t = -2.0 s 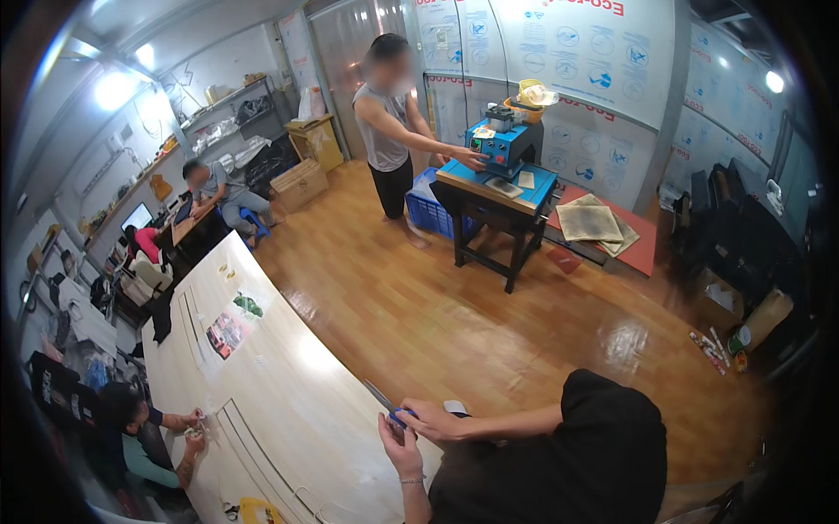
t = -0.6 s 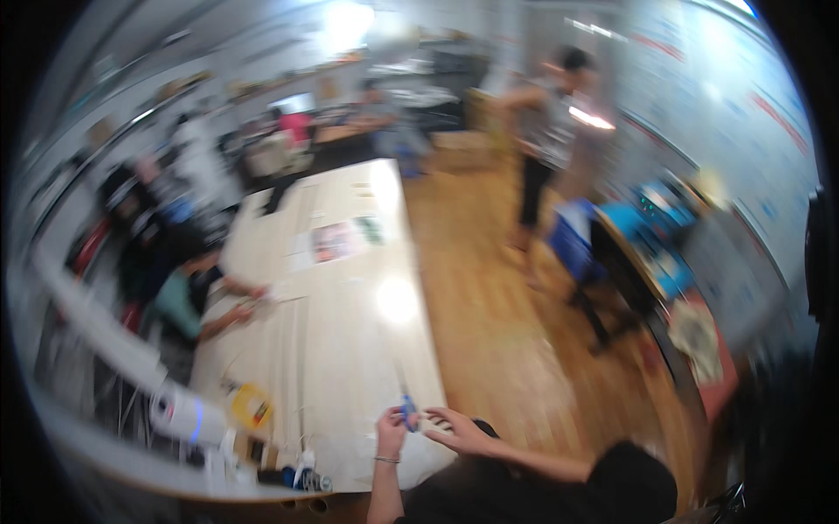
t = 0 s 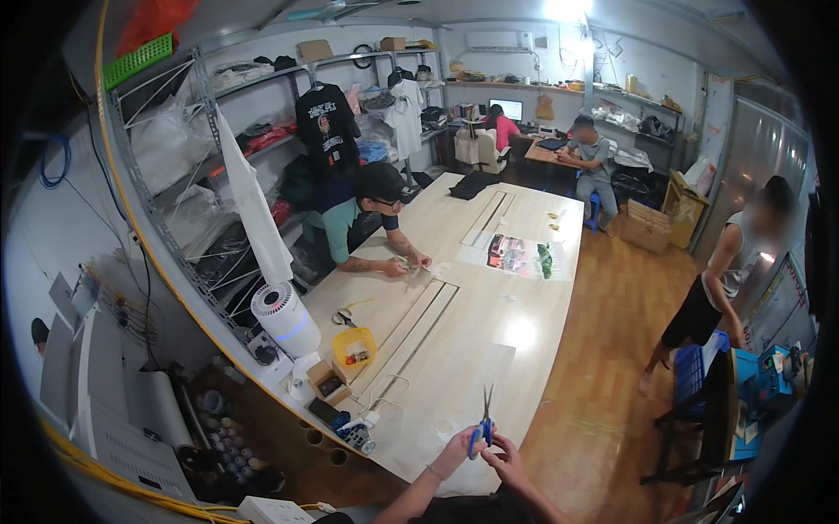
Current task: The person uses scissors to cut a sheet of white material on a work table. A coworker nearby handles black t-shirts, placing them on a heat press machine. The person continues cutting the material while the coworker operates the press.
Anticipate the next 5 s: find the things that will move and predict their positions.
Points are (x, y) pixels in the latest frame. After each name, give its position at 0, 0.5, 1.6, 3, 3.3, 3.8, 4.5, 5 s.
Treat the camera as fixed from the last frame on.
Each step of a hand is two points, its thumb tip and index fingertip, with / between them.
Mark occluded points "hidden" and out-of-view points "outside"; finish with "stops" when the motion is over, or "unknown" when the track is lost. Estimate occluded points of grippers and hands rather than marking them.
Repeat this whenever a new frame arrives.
blue-handled scissors: (484, 426) (493, 427) (506, 444) (488, 437) (482, 428) (509, 464) stops
left hand: (485, 444)/(492, 429) (496, 443)/(497, 436) (509, 464)/(516, 437) (493, 451)/(497, 447) (492, 445)/(491, 439) (512, 483)/(519, 466) (512, 483)/(519, 455) (506, 475)/(508, 465)
right hand: (483, 454)/(493, 436) (495, 452)/(490, 449) (492, 468)/(499, 447) (490, 462)/(485, 459) (520, 428)/(519, 416) (533, 424)/(531, 415) (511, 448)/(517, 426) (516, 434)/(514, 428)

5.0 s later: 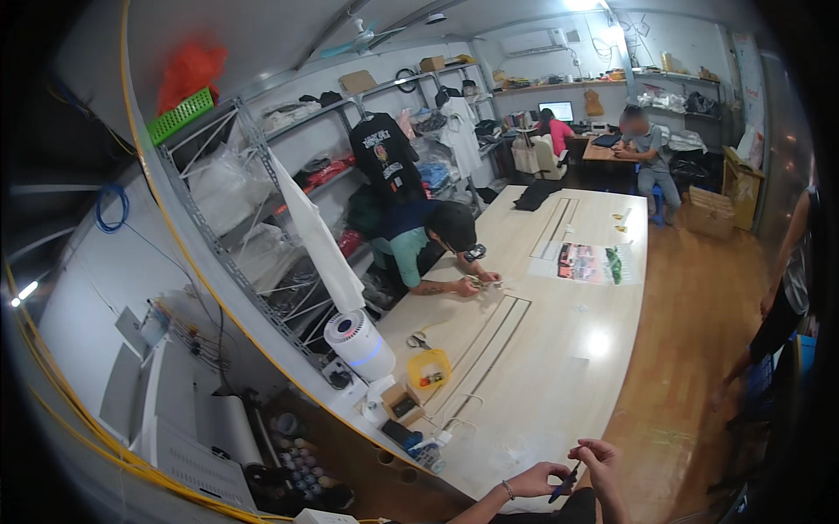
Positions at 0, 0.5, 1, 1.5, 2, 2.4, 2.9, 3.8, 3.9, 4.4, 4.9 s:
blue-handled scissors: (569, 479) (553, 468) (572, 467) (576, 479) (568, 479) (571, 479) (570, 481) (576, 478) (578, 476) (569, 479) (570, 479)
left hand: (569, 491)/(572, 481) (559, 479)/(561, 445) (569, 482)/(569, 475) (569, 494)/(575, 485) (567, 501)/(584, 466) (571, 501)/(586, 468) (571, 502)/(585, 470) (572, 496)/(574, 486) (573, 494)/(574, 486) stops
right hand: (582, 450)/(580, 443) (560, 447)/(569, 426) (581, 447)/(582, 441) (588, 462)/(591, 450) (579, 465)/(586, 451) (581, 465)/(586, 452) (579, 466)/(584, 454) (588, 462)/(588, 454) (588, 461)/(589, 454) (580, 464)/(583, 455) (581, 464)/(583, 456)

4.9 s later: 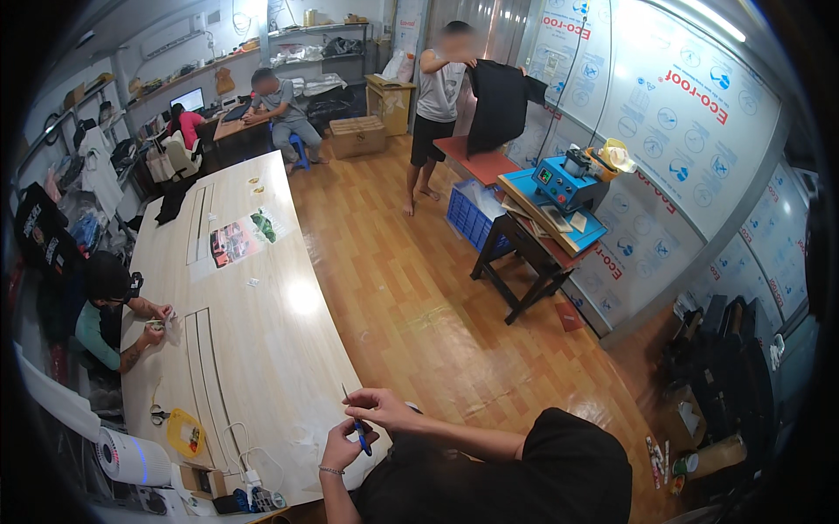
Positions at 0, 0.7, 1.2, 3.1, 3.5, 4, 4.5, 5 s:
blue-handled scissors: (358, 426) (359, 426) (359, 425) (362, 433) (361, 421) (304, 431) (297, 459) (302, 457)
left hand: (376, 435)/(370, 432) (377, 434)/(369, 431) (377, 433)/(368, 429) (381, 438)/(366, 422) (371, 430)/(365, 426) (316, 433)/(314, 439) (306, 462)/(299, 469) (312, 461)/(303, 469)
right hand: (350, 411)/(345, 403) (351, 410)/(346, 403) (352, 409)/(349, 402) (353, 417)/(350, 408) (355, 406)/(351, 402) (347, 423)/(341, 403) (363, 456)/(331, 426) (367, 454)/(339, 431)

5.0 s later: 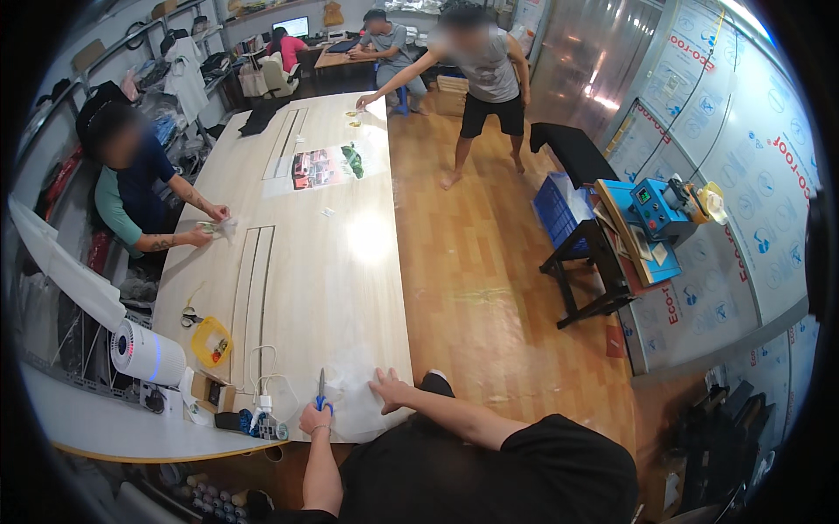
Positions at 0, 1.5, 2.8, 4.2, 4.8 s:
left hand: (330, 404)/(317, 408) (332, 410)/(312, 408) (332, 410)/(314, 408) (334, 407)/(325, 410) (361, 406)/(343, 391)
right hand: (386, 414)/(368, 382) (386, 410)/(368, 382) (387, 410)/(368, 381) (380, 380)/(375, 368) (377, 375)/(375, 370)

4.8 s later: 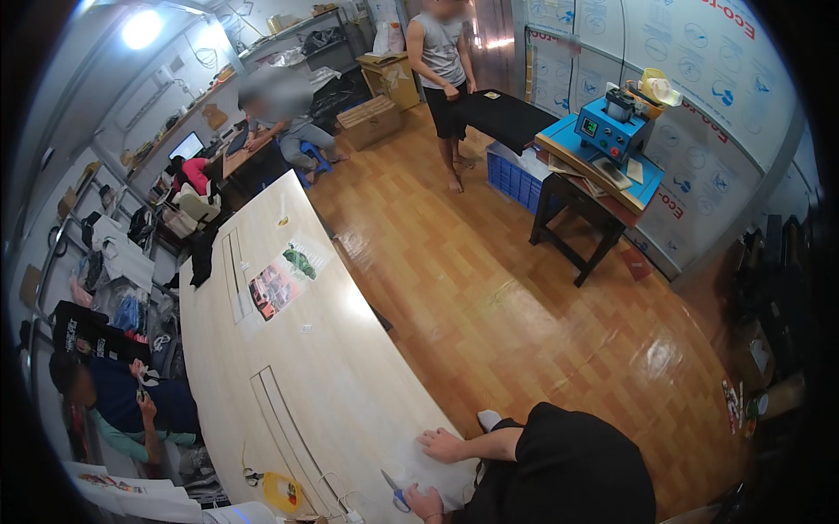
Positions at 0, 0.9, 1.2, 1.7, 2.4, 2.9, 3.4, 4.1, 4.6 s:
left hand: (436, 483)/(413, 478) (457, 482)/(423, 473) (447, 475)/(417, 474) (425, 471)/(418, 474) (434, 471)/(427, 468) (436, 473)/(428, 470) (435, 473)/(427, 470) (436, 471)/(430, 468) (432, 462)/(427, 462)
right hand: (434, 453)/(430, 449) (431, 453)/(420, 448) (438, 456)/(424, 453) (446, 452)/(424, 439) (458, 452)/(434, 440) stops

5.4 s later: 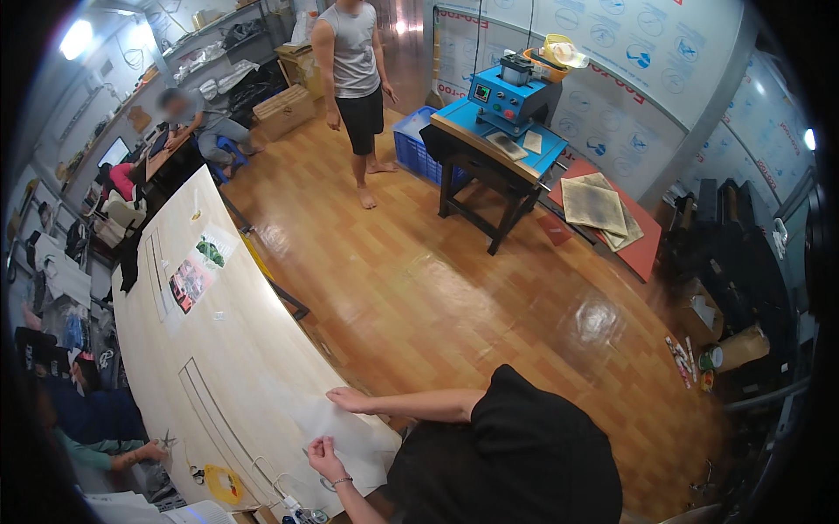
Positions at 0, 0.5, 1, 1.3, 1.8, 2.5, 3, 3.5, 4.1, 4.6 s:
translucent white film sheet: (336, 426) (319, 427) (315, 425) (313, 448) (317, 430) (318, 421) (314, 435) (313, 439) (314, 430) (312, 438)
left hand: (326, 437)/(322, 438) (322, 437)/(292, 436) (314, 446)/(313, 444) (295, 451)/(297, 448) (326, 443)/(306, 428) (324, 438)/(294, 434) (316, 442)/(303, 435) (314, 447)/(305, 442) (298, 448)/(282, 437) (311, 449)/(306, 441)
right hand: (329, 397)/(327, 392) (325, 415)/(304, 398) (320, 435)/(291, 412) (329, 437)/(320, 423) (317, 415)/(317, 419) (325, 414)/(316, 401) (325, 434)/(314, 418) (311, 416)/(312, 422) (316, 422)/(301, 403) (308, 432)/(295, 412)

